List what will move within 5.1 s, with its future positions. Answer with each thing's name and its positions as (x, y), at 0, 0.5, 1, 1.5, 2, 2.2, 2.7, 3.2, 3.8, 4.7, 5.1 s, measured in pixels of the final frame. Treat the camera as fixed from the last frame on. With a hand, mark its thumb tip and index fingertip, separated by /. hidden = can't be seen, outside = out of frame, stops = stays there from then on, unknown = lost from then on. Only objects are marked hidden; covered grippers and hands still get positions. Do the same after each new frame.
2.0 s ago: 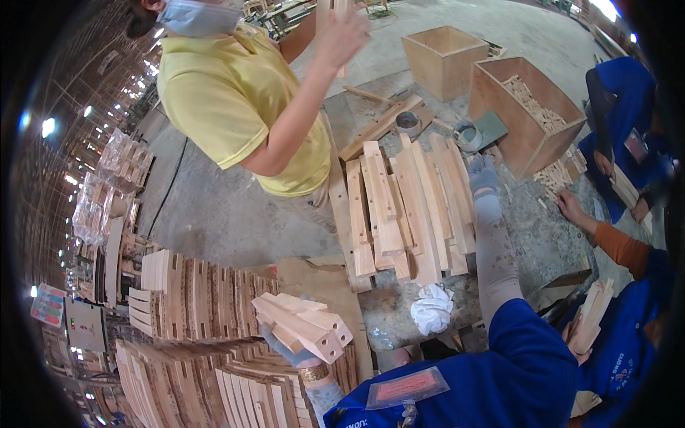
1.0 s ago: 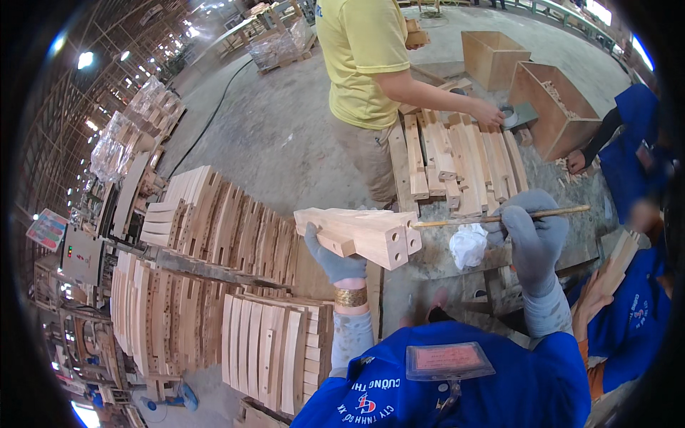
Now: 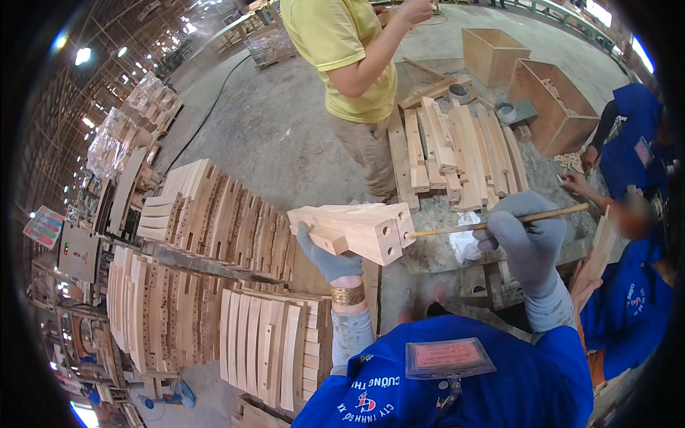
thin wooden-handled glue brush: (499, 223) (504, 225) (487, 227) (495, 241) (500, 208) (493, 214) (512, 218) (496, 255) (496, 247) (621, 262) (606, 278)
bundle of drilled wooden slats: (353, 230) (351, 228) (352, 230) (350, 227) (352, 229) (351, 231) (350, 226) (356, 227) (356, 222) (399, 214) (549, 222)
left hand: (301, 226)/(321, 207) (300, 226)/(317, 207) (299, 227)/(315, 208) (297, 228)/(314, 205) (299, 228)/(314, 208) (298, 229)/(314, 209) (298, 231)/(315, 210) (302, 228)/(321, 208) (301, 226)/(320, 205) (378, 235)/(383, 193) (554, 242)/(549, 212)
right hand: (487, 226)/(489, 219) (499, 226)/(496, 218) (467, 238)/(466, 227) (472, 260)/(467, 248) (490, 209)/(485, 211) (477, 221)/(473, 218) (527, 208)/(518, 209) (478, 273)/(471, 261) (477, 258)/(472, 249) (617, 257)/(618, 239) (584, 293)/(596, 282)

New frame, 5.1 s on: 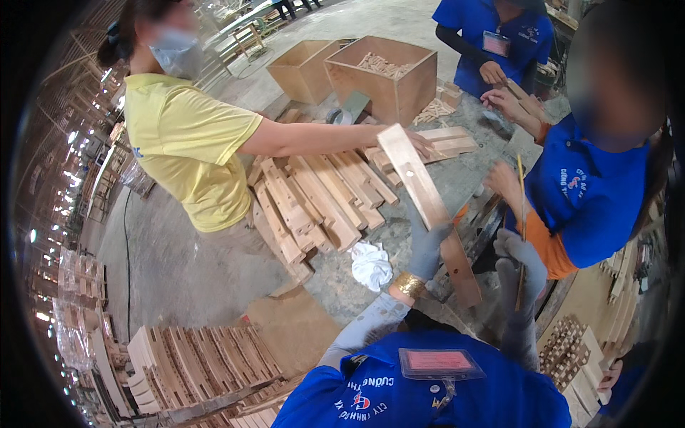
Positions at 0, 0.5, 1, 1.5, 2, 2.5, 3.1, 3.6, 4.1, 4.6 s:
thin wooden-handled glue brush: (522, 230) (507, 221) (492, 225) (406, 222) (328, 229) (309, 198) (290, 224) (300, 268) (300, 258) (347, 121)
bundle of drilled wooden slats: (428, 209) (444, 204) (441, 189) (445, 188) (445, 188) (445, 188) hidden hidden hidden hidden
bundle of drilled wooden slats: (291, 209) (291, 209) (291, 209) (291, 209) (291, 209) (244, 247) (292, 284) (292, 287) (284, 281) (277, 270)
left hand: (445, 224)/(425, 195) (461, 211)/(439, 185) (462, 201)/(454, 166) (332, 224)/(312, 208) (300, 261)/(289, 240) (239, 267)/(224, 255) (299, 303)/(279, 294) (305, 302)/(252, 268) (303, 285)/(265, 266) (307, 281)/(268, 265)
right hand: (503, 263)/(511, 245) (490, 252)/(498, 235) (478, 250)/(483, 233) (399, 234)/(403, 210) (321, 251)/(312, 230) (313, 225)/(301, 202) (323, 270)/(288, 240) (304, 300)/(283, 263) (310, 285)/(293, 256) (343, 121)/(344, 118)

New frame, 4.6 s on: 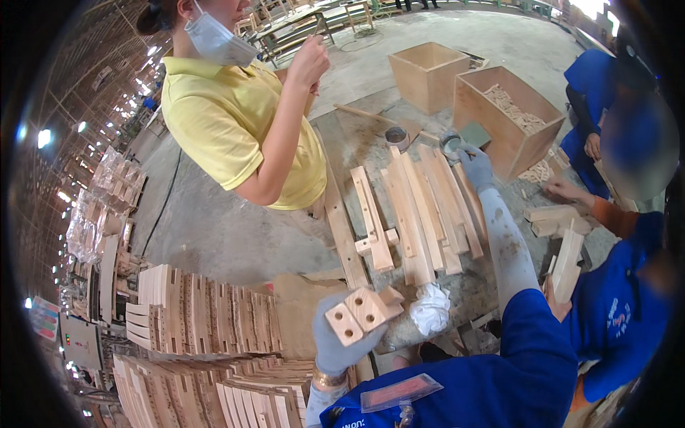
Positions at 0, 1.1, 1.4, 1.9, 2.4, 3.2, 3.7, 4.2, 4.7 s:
thin wooden-handled glue brush: (462, 152) (466, 159) (489, 158) (501, 314) (487, 324) (513, 338) (484, 374) (498, 373) (468, 360)
bundle of drilled wooden slats: (364, 311) (373, 314) (378, 320) (411, 330) (415, 333) (412, 330) (411, 331) stops
left hand: (386, 327)/(352, 297) (391, 330)/(359, 302) (402, 327)/(374, 299) (428, 349)/(403, 323) (428, 349)/(406, 323) (430, 346)/(405, 320) (426, 349)/(402, 324) (426, 350)/(399, 328) (425, 353)/(401, 330)
right hand: (459, 151)/(461, 147) (482, 162)/(474, 158) (512, 159)/(508, 163) (498, 295)/(495, 296) (455, 337)/(465, 316) (505, 327)/(502, 328) (450, 385)/(455, 374) (461, 379)/(461, 362) (432, 369)/(431, 357)

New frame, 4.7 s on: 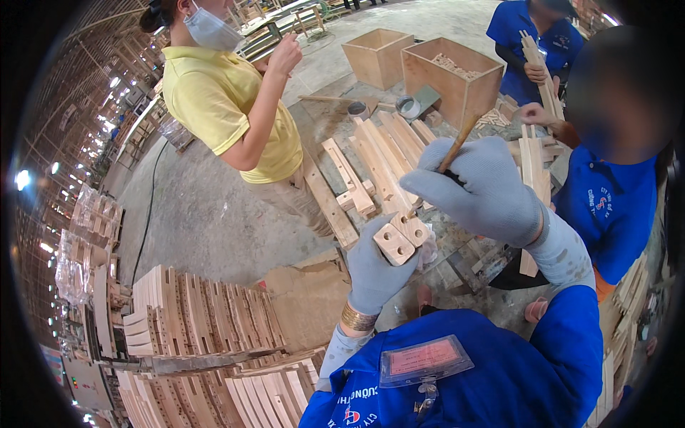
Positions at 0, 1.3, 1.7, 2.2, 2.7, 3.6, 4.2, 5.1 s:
thin wooden-handled glue brush: (443, 167) (415, 197) (476, 86) (433, 99) (418, 107) (421, 106) (394, 166) (412, 179)
bundle of drilled wooden slats: (401, 238) (404, 241) (369, 232) (354, 238) (361, 243) (373, 203) (379, 217) (382, 214)
left hand: (420, 248)/(390, 222) (422, 252)/(396, 219) (394, 238)/(354, 217) (376, 249)/(345, 226) (377, 254)/(347, 233) (392, 212)/(359, 194) (400, 220)/(369, 197) (403, 221)/(370, 197)
right hand: (419, 185)/(413, 176) (397, 232)/(376, 222) (465, 76)/(459, 82) (426, 95)/(430, 97) (411, 109)/(414, 111) (419, 80)/(421, 98) (386, 195)/(366, 190) (405, 199)/(406, 191)

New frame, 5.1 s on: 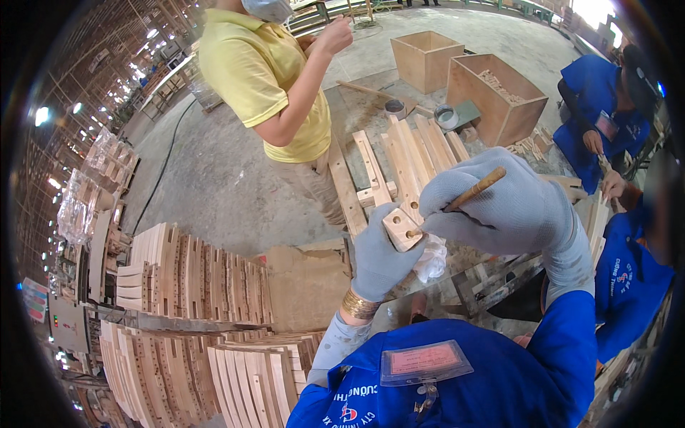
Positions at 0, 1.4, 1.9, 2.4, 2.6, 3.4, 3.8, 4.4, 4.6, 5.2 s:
thin wooden-handled glue brush: (452, 205) (416, 269) (352, 229) (324, 216) (475, 165) (458, 124) (458, 133) (445, 154) (410, 214) (357, 274)
bundle of drilled wooden slats: (406, 225) (386, 302) (331, 296) (295, 289) (294, 289) (305, 251) (304, 255) (321, 245) (319, 265) (308, 298)
left hand: (425, 236)/(398, 205) (410, 321)/(384, 293) (372, 362)/(295, 278) (285, 318)/(284, 276) (266, 304)/(269, 261) (269, 258)/(274, 220) (264, 265)/(273, 224) (308, 247)/(288, 243) (336, 264)/(289, 262) (324, 301)/(279, 295)
right hand: (440, 224)/(444, 216) (380, 321)/(396, 277) (339, 339)/(350, 251) (307, 277)/(302, 229) (466, 161)/(453, 158) (448, 122)/(449, 119) (467, 133)/(461, 130) (480, 140)/(469, 143) (441, 188)/(429, 197) (373, 262)/(369, 261)

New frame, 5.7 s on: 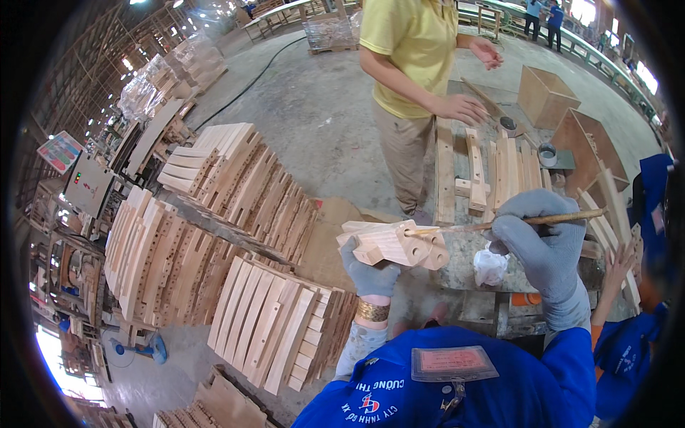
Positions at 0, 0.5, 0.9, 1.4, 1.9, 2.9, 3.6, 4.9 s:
thin wooden-handled glue brush: (505, 223) (513, 217) (531, 230) (533, 254) (558, 249) (549, 244) (530, 266) (556, 165)
left hand: (408, 249)/(363, 229) (412, 248)/(365, 229) (408, 252)/(364, 232) (414, 252)/(371, 226) (408, 248)/(367, 225) (413, 247)/(372, 222) (395, 243)/(368, 221) (402, 234)/(381, 220)
right hand: (499, 227)/(502, 220) (502, 213)/(504, 212) (537, 216)/(535, 218) (512, 263)/(514, 259) (540, 252)/(540, 247) (551, 236)/(546, 237) (521, 273)/(520, 257) (552, 158)/(552, 159)

